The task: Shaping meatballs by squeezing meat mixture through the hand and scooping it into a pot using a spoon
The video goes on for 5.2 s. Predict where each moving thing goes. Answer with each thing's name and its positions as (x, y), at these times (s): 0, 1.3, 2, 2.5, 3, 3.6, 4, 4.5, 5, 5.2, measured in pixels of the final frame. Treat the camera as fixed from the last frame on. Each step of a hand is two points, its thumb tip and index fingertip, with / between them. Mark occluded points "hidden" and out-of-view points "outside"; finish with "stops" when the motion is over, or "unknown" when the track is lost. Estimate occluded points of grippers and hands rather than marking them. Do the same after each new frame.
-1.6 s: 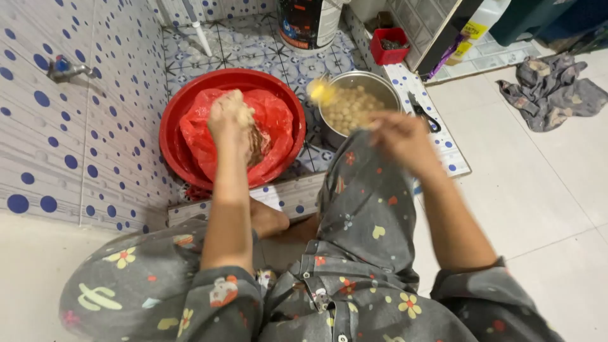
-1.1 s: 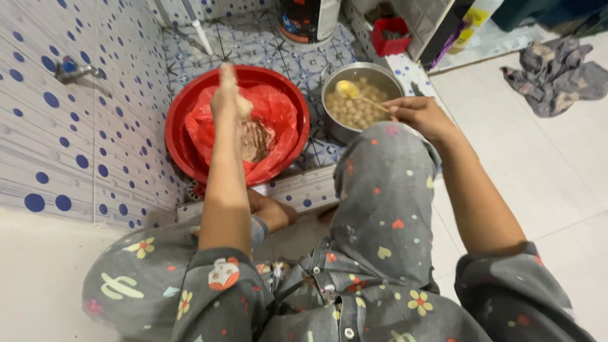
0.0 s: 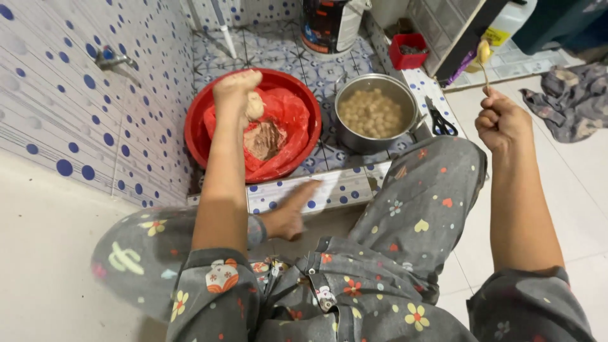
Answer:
gold spoon: (485, 70) (312, 70) (291, 86) (290, 84) (269, 86) (291, 110) (369, 118) (306, 118) (295, 128) (298, 127)
handful of meat mixture: (249, 101) (260, 109) (258, 104) (258, 107) (258, 111) (263, 120) (265, 124) (265, 121) (272, 115) (260, 117)
meatball: hidden hidden hidden hidden (255, 104) (278, 102) (360, 110) hidden hidden hidden
left hand: (255, 76)/(252, 73) (264, 87)/(264, 90) (272, 93)/(268, 91) (270, 99)/(267, 100) (270, 99)/(264, 102) (275, 113)/(273, 112) (276, 123)/(271, 127) (263, 101)/(260, 109) (286, 109)/(283, 109) (269, 106)/(261, 108)
right hand: (493, 100)/(489, 87) (324, 85)/(322, 84) (305, 97)/(300, 92) (303, 96)/(298, 90) (291, 94)/(280, 87) (308, 118)/(303, 117) (375, 128)/(374, 127) (321, 129)/(317, 126) (307, 134)/(302, 134) (314, 135)/(308, 134)

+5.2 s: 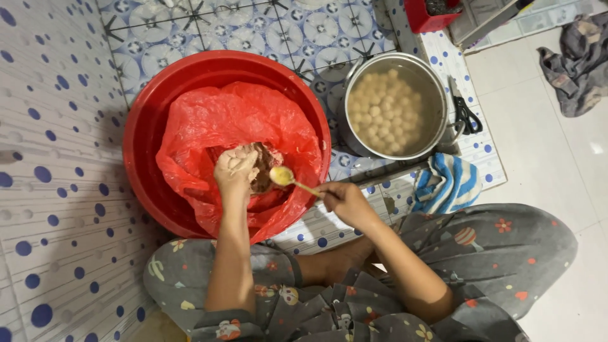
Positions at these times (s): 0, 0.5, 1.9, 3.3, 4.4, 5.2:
gold spoon: (300, 185) (308, 167) (306, 167) (267, 165) (273, 166) (283, 182)
handful of meat mixture: (242, 166) (231, 171) (242, 178) (251, 183) stops
meatball: hidden hidden hidden (246, 168) (244, 169) (259, 173)
left hand: (253, 148)/(241, 153) (238, 152)/(240, 156) (262, 168)/(254, 163) (273, 158)/(260, 165) (268, 165)/(253, 159) (268, 172)/(265, 167)
right hand: (325, 198)/(315, 194) (332, 182)/(323, 176) (328, 182)/(320, 175) (301, 184)/(284, 176) (306, 183)/(292, 174) (311, 192)/(301, 188)

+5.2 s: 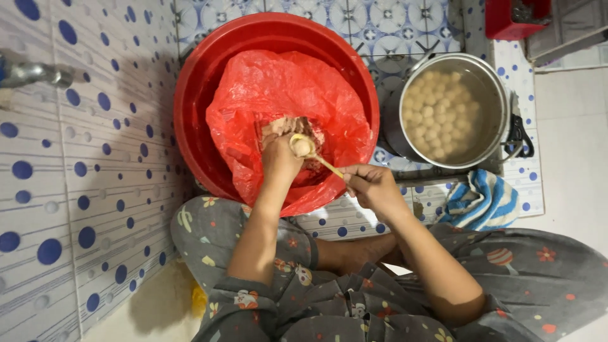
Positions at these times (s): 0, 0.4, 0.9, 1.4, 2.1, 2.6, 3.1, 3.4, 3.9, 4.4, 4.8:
gold spoon: (323, 161) (426, 134) (408, 134) (341, 158) (349, 168) outside (514, 188) (568, 191) (542, 214) (384, 185) (328, 94)
handful of meat mixture: (284, 152) (284, 144) (285, 148) (289, 148) (295, 139) (282, 141) (282, 147) (285, 144) (266, 161) (288, 155) (275, 148)
meatball: (301, 147) (414, 114) hidden hidden hidden hidden hidden hidden hidden hidden hidden
left hand: (304, 148)/(301, 144) (297, 143)/(293, 143) (297, 132)/(284, 141) (290, 130)/(276, 128) (313, 122)/(308, 128) (303, 137)/(291, 132) (305, 144)/(288, 131) (295, 144)/(292, 134) (285, 154)/(273, 125) (314, 145)/(303, 132) (294, 129)/(289, 141)
right hand: (349, 178)/(340, 171) (438, 153)/(434, 149) (421, 154)/(417, 148) (364, 188)/(355, 174) (373, 188)/(364, 180) outside outside outside (495, 270)/(485, 256) (417, 211)/(404, 202) (360, 117)/(346, 106)

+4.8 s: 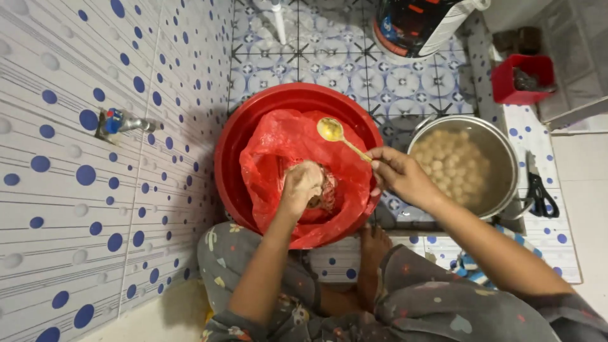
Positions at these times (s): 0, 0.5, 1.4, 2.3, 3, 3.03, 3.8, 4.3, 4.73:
gold spoon: (350, 144) (354, 158) (339, 178) (458, 151) (353, 204) (355, 204) (370, 193) (371, 189) (373, 189)
handful of meat mixture: (307, 182) (311, 182) (315, 185) (315, 177) (330, 185) (331, 186) (303, 184) (315, 181) (313, 179)
left hand: (322, 169)/(318, 178) (338, 178)/(320, 179) (330, 175)/(324, 173) (332, 176)/(323, 177) (347, 182)/(353, 178) (349, 183)/(353, 180) (316, 171)/(309, 171) (333, 177)/(328, 168) (329, 175)/(323, 176)
right hand: (373, 162)/(363, 154) (381, 181)/(372, 174) (367, 199)/(359, 188) (466, 173)/(464, 167) (373, 210)/(365, 210) (374, 209)/(367, 208) (395, 212)/(385, 204) (393, 209)/(386, 203) (394, 207)/(386, 202)

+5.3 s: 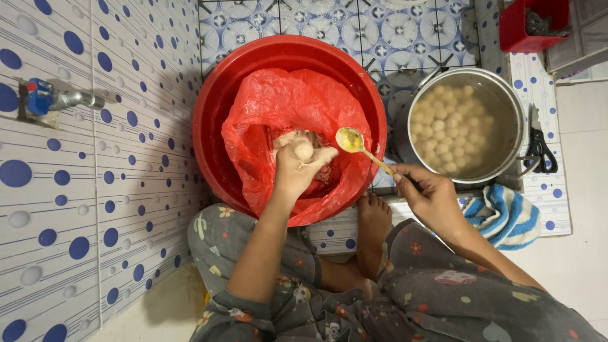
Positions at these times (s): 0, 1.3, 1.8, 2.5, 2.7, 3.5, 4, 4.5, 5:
gold spoon: (371, 156) (371, 161) (458, 133) (437, 148) (440, 149) (438, 151) (455, 150) (519, 120) (439, 129)
handful of meat mixture: (302, 161) (304, 161) (300, 157) (291, 164) (289, 170) (292, 171) (306, 165) (297, 151) (300, 162)
meatball: (303, 150) (351, 146) hidden hidden hidden hidden hidden hidden hidden
left hand: (334, 154)/(317, 155) (323, 150)/(319, 149) (317, 156)/(310, 156) (299, 165)/(299, 169) (301, 177)/(293, 164) (303, 180)/(295, 172) (313, 185)/(307, 148) (296, 149)/(302, 151) (315, 146)/(300, 152)
right hand: (398, 179)/(389, 171) (398, 180)/(390, 174) (461, 156)/(461, 148) (453, 168)/(447, 160) (457, 166)/(453, 160) (456, 170)/(448, 161) (472, 166)/(464, 158) (530, 141)/(526, 135) (458, 154)/(454, 153)

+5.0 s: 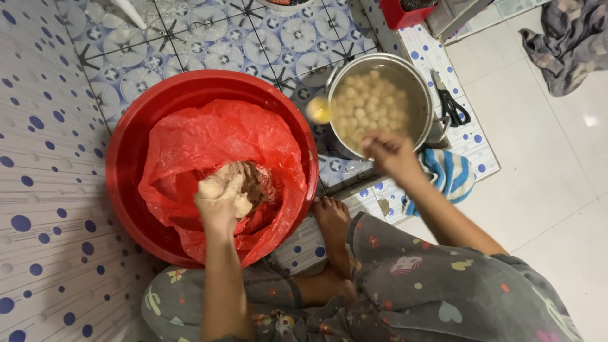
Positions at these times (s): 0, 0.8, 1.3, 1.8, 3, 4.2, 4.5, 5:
gold spoon: (342, 125) (296, 171) (298, 172) (297, 172) (285, 162) (299, 167) (383, 118) (407, 114)
handful of meat mixture: (226, 198) (231, 195) (235, 196) (231, 195) (228, 196) (236, 186) (228, 187) (222, 186)
meatball: hidden hidden hidden hidden hidden (273, 158) (368, 104) hidden
left hand: (236, 177)/(222, 188) (258, 180)/(239, 182) (247, 184)/(233, 180) (244, 179)/(236, 176) (238, 185)/(225, 173) (254, 179)/(252, 178) (242, 185)/(237, 184) (227, 183)/(226, 180)
right hand: (366, 144)/(362, 143) (325, 180)/(315, 175) (327, 184)/(317, 177) (327, 182)/(318, 177) (318, 172)/(307, 167) (328, 177)/(319, 172) (395, 136)/(393, 131) (417, 127)/(414, 124)

